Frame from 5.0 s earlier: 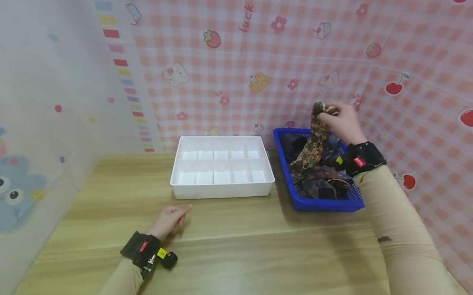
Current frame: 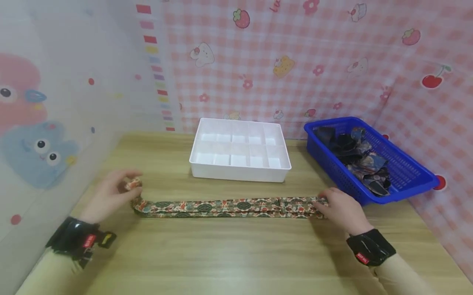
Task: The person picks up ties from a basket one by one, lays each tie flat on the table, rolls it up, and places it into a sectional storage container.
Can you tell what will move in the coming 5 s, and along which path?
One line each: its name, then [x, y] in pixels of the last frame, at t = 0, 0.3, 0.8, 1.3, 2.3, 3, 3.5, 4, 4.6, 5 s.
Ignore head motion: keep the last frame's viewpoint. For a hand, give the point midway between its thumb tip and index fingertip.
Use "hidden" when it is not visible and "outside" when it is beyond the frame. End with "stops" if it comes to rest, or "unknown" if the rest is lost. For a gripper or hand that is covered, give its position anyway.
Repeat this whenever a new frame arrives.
floral patterned tie: [225, 208] [289, 207] [275, 208] [269, 208] [262, 208] [267, 209] [271, 208] [272, 208] [275, 208] [288, 207]
left hand: [146, 181] [182, 199] [175, 209] [167, 209] [147, 198] [171, 182] [183, 199] [177, 200] [195, 188] [213, 193]

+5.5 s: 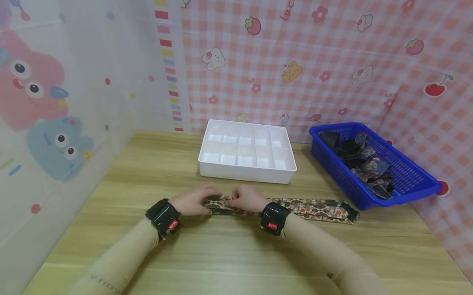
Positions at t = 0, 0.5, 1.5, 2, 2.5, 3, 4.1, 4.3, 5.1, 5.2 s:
floral patterned tie: [292, 207] [288, 207] [234, 206] [230, 205] [227, 201] [249, 210] [230, 197] [243, 196] [264, 201] [262, 201]
left hand: [217, 201] [208, 191] [222, 202] [221, 199] [224, 183] [246, 200] [217, 188] [231, 187] [257, 202] [253, 198]
right hand: [230, 202] [219, 196] [243, 202] [237, 199] [232, 191] [253, 206] [236, 189] [245, 188] [265, 196] [264, 196]

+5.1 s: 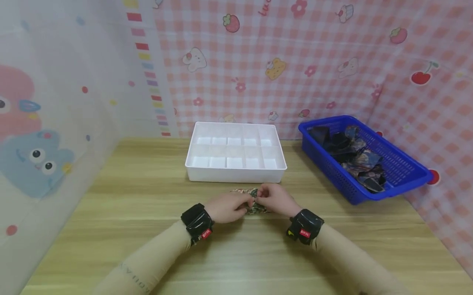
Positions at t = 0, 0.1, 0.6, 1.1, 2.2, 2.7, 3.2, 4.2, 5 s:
floral patterned tie: [253, 202] [251, 203] [230, 200] [252, 199] [263, 212] [255, 206] [210, 149] [204, 156] [198, 157]
left hand: [246, 204] [243, 201] [218, 194] [245, 186] [264, 201] [257, 199] [220, 139] [210, 154] [175, 167]
right hand: [255, 197] [254, 197] [241, 192] [251, 186] [267, 204] [275, 190] [280, 188] [281, 187] unknown

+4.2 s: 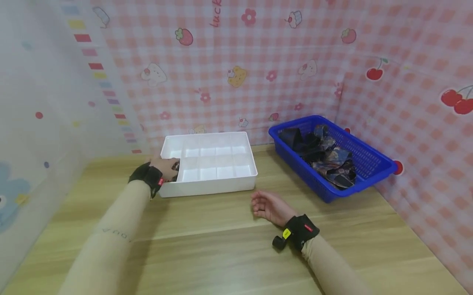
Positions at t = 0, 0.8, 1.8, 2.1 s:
dark navy tie: [303, 143] hidden [297, 113] [271, 78]
left hand: [180, 167] [142, 183] stops

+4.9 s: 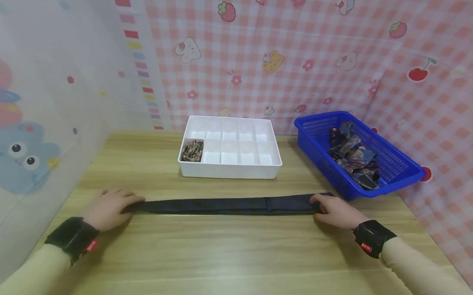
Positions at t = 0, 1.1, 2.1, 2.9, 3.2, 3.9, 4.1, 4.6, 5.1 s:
dark navy tie: [229, 206] [210, 208] [206, 207] [228, 207] [226, 207] [251, 209] stops
right hand: [307, 205] [322, 197] [319, 202] [331, 203] unknown

